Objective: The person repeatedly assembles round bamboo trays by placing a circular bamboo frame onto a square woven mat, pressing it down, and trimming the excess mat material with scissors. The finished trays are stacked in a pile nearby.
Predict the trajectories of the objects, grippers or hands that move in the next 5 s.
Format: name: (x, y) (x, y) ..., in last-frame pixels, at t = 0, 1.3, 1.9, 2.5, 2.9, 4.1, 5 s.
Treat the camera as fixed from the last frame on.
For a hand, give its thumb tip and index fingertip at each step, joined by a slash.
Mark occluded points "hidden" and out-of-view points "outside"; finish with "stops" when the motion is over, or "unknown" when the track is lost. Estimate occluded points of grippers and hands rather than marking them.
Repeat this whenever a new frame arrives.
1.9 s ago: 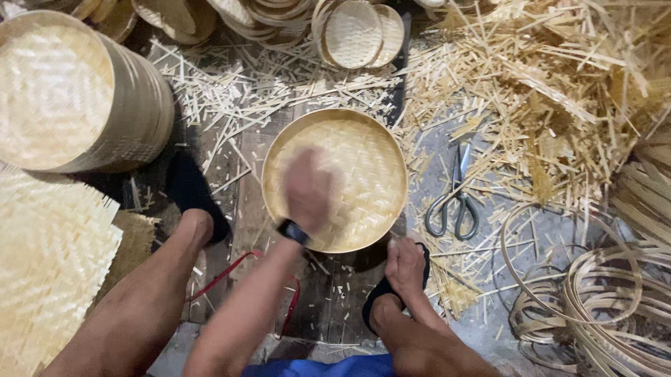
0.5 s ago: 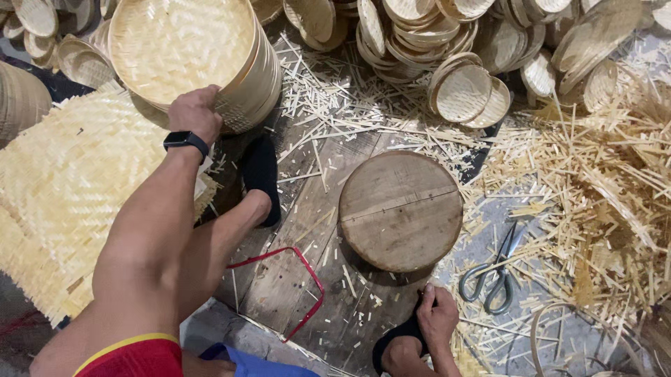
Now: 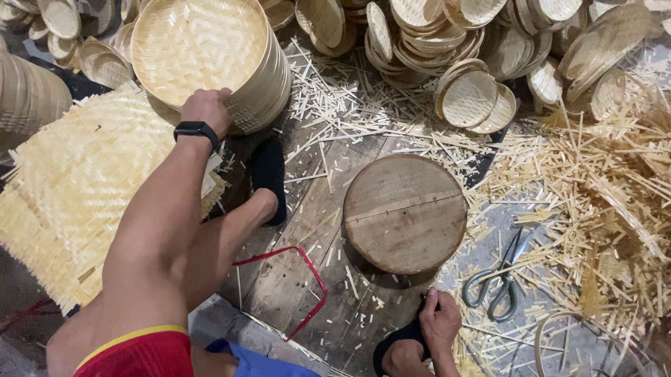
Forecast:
round woven bamboo tray: (199, 48) (234, 67) stops
square woven bamboo mat: (92, 188) hidden (404, 225) (403, 223) (408, 217) (410, 221) (386, 212)
right hand: (433, 291)/(430, 296) (435, 288)/(434, 293) (461, 270)/(467, 271) (399, 251)/(416, 222) (399, 251)/(415, 221) (398, 250)/(416, 221) (504, 338)/(505, 334)

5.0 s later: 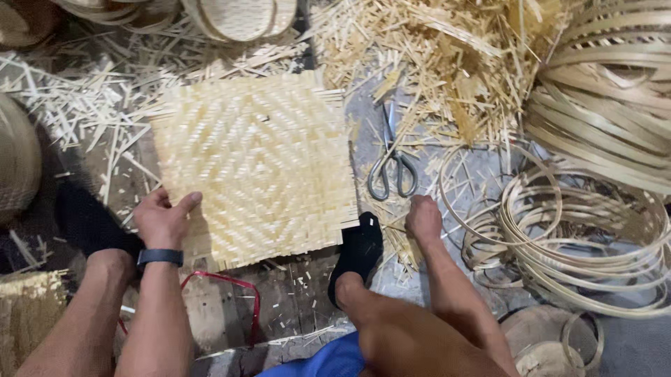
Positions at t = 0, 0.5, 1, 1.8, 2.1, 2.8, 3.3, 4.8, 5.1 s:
square woven bamboo mat: (257, 168) (248, 166) (240, 165) (264, 166) stops
circular bamboo hoop: (500, 194) (500, 194) (500, 194) (431, 117) (352, 143) (327, 173) (381, 310) (329, 224) (254, 110)
left hand: (197, 195)/(183, 191) (194, 194)/(180, 188) (189, 197)/(172, 191) (280, 144)/(313, 135) (211, 146)/(243, 152) (275, 220)/(289, 190) (215, 177)/(270, 250) (205, 173)/(214, 207) (110, 175)/(153, 189)
right hand: (413, 208)/(413, 204) (417, 215)/(423, 192) (422, 228)/(429, 225) (606, 136)/(567, 138) (498, 114)/(460, 116) (303, 240)/(311, 181) (279, 245)/(327, 209) (347, 125)/(361, 125) (392, 102)/(357, 117)

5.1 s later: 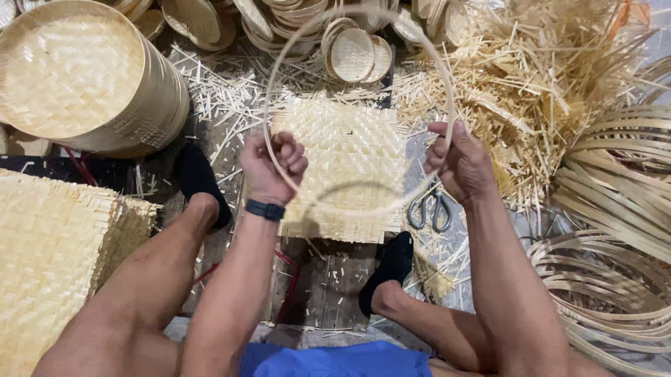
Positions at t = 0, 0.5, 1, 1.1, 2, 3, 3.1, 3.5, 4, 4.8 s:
square woven bamboo mat: (335, 170) (335, 170) (335, 170) (335, 170) (335, 170) (335, 170) (335, 170) (336, 152) (339, 144) (343, 160)
circular bamboo hoop: (360, 110) (359, 168) (335, 173) (333, 178) (333, 176) (330, 178) (330, 176) (337, 168) (338, 161) (341, 171)
left hand: (260, 125)/(284, 140) (270, 118)/(277, 140) (273, 159)/(268, 155) (273, 166)/(268, 162) (275, 178)/(269, 174) (272, 176)/(268, 170) (274, 175)/(269, 170) (332, 121)/(329, 104) (343, 98)/(340, 101) (344, 104)/(329, 119)
right hand: (456, 121)/(427, 130) (446, 114)/(441, 139) (396, 168)/(400, 160) (392, 175)/(396, 162) (391, 171)/(395, 170) (388, 172)/(391, 173) (388, 170)/(391, 171) (303, 215)/(309, 182) (354, 123)/(358, 107) (370, 101)/(374, 107)

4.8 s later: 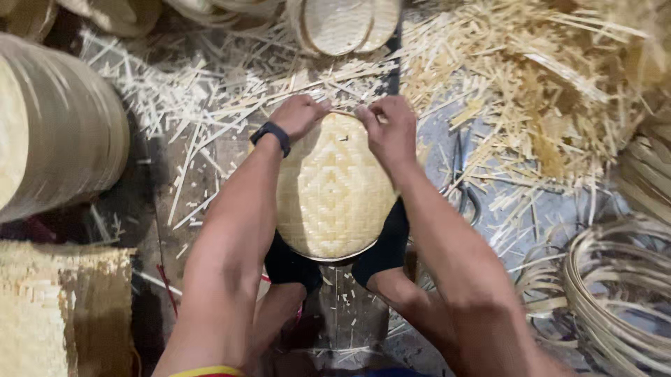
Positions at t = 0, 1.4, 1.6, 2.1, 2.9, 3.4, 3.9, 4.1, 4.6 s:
round wooden mold: hidden hidden hidden hidden (341, 211) (345, 230) (350, 240) (348, 236) (349, 223)
square woven bamboo mat: (335, 184) (339, 200) (325, 197) (315, 170) (337, 233) (344, 228) (349, 241) (348, 236) (350, 222)
circular bamboo hoop: (335, 186) (342, 201) (327, 199) (316, 172) (337, 228) (344, 229) (349, 241) (348, 236) (348, 223)
metal scissors: (460, 183) (460, 183) (460, 183) (460, 183) (460, 183) (460, 183) (460, 183) (460, 183) (447, 205)
left hand: (331, 104)/(312, 124) (252, 158)/(269, 173) (249, 155)/(253, 170) (222, 189)/(221, 186) (200, 216)/(224, 207) (308, 218)/(271, 203) (326, 258)/(306, 222) (327, 237)/(315, 204) (395, 227)/(365, 183)
right hand: (367, 106)/(374, 110) (260, 155)/(288, 154) (278, 138)/(280, 117) (454, 248)/(462, 237) (474, 228)/(449, 218) (390, 219)/(404, 191) (370, 243)/(381, 209) (365, 234)/(376, 199) (434, 242)/(459, 229)

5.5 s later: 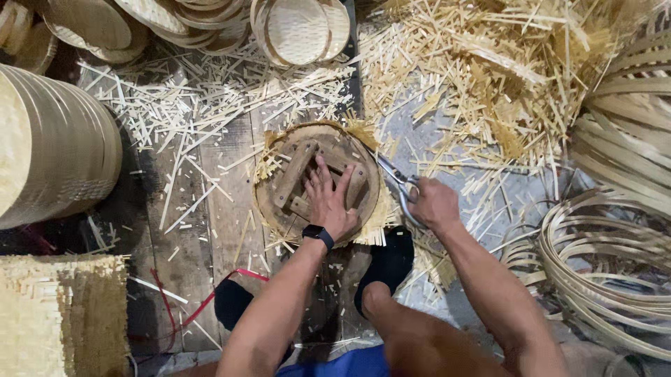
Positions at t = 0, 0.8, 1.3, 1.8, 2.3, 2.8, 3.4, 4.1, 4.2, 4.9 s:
round wooden mold: (318, 185) (313, 192) (312, 194) (312, 191) (312, 195) stops
square woven bamboo mat: (320, 186) (315, 196) stops
circular bamboo hoop: (318, 186) (313, 192) (312, 195) (312, 193) (312, 196) stops
metal scissors: (399, 182) (391, 168) (389, 165) (387, 163) (383, 162) (386, 166) (391, 170) (369, 156) (371, 158) (394, 172)
left hand: (349, 210)/(351, 164) (331, 230)/(351, 190) (323, 238)/(342, 208) (355, 224)/(330, 181) (339, 241)/(331, 194) (328, 249)/(332, 204) (350, 212)/(326, 166) (345, 226)/(336, 175) (343, 226)/(336, 175) (339, 226)/(318, 188)
right hand: (409, 196)/(418, 192) (398, 177)/(413, 173) (403, 172)/(413, 171) (393, 173)/(408, 167) (392, 172)/(402, 166) (392, 172)/(402, 168) (395, 181)/(415, 176) (388, 168)/(398, 154) (390, 168)/(398, 159) (400, 178)/(412, 170)

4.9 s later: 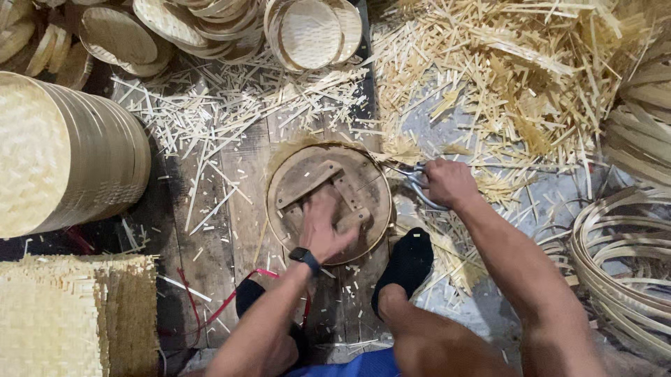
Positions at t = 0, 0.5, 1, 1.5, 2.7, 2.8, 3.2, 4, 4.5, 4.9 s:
round wooden mold: (328, 202) (327, 202) (329, 204) (332, 205) (327, 207) (328, 206) (330, 204) (328, 202) (335, 204) (345, 182)
circular bamboo hoop: (328, 203) (327, 203) (329, 205) (332, 206) (327, 208) (328, 208) (330, 205) (328, 202) (335, 204) (345, 182)
metal scissors: (411, 174) (406, 168) (407, 170) (415, 178) (458, 145) (465, 153) (463, 164) stops
left hand: (355, 228)/(334, 191) (365, 218)/(337, 187) (359, 232)/(345, 195) (348, 248)/(353, 203) (334, 248)/(350, 226) (342, 235)/(330, 230) (359, 149)/(353, 145) (281, 172)/(277, 166) (283, 217)/(282, 224) (300, 210)/(299, 215)
right hand: (418, 180)/(431, 172) (418, 181)/(428, 172) (416, 181)/(429, 170) (422, 187)/(438, 178) (452, 159)/(472, 166) (456, 169)/(486, 168) (383, 197)/(389, 195) (383, 215)/(387, 214) (389, 218)/(393, 218) (398, 200)/(399, 196)

